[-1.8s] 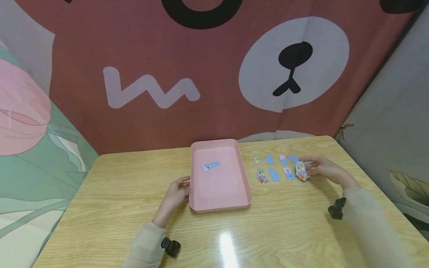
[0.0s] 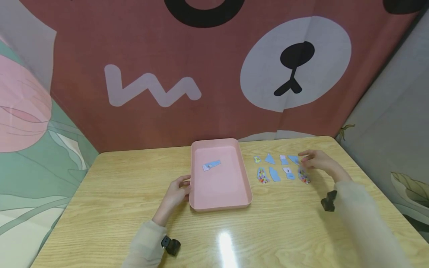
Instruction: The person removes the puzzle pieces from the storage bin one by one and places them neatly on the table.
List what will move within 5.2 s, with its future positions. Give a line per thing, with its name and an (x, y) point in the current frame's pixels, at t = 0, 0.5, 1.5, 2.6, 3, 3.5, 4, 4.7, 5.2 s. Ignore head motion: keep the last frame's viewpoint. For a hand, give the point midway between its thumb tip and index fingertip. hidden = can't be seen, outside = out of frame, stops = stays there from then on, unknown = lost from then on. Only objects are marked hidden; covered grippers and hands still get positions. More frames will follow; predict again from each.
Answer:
long blue and white puzzle piece: (212, 165) (212, 165) (212, 165) (210, 165) (211, 167) (213, 167) (216, 154) (244, 144) (273, 145)
right hand: (302, 159) (269, 146) (219, 155) (215, 163) (214, 167) (216, 166) (219, 153) (245, 139) (275, 141)

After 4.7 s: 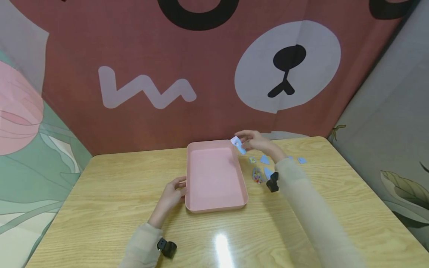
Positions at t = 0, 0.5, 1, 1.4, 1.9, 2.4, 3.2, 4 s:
long blue and white puzzle piece: (239, 145) (267, 146) (288, 155) (300, 163) (308, 171) (310, 174) stops
right hand: (240, 140) (269, 141) (290, 150) (303, 158) (312, 167) (313, 169) stops

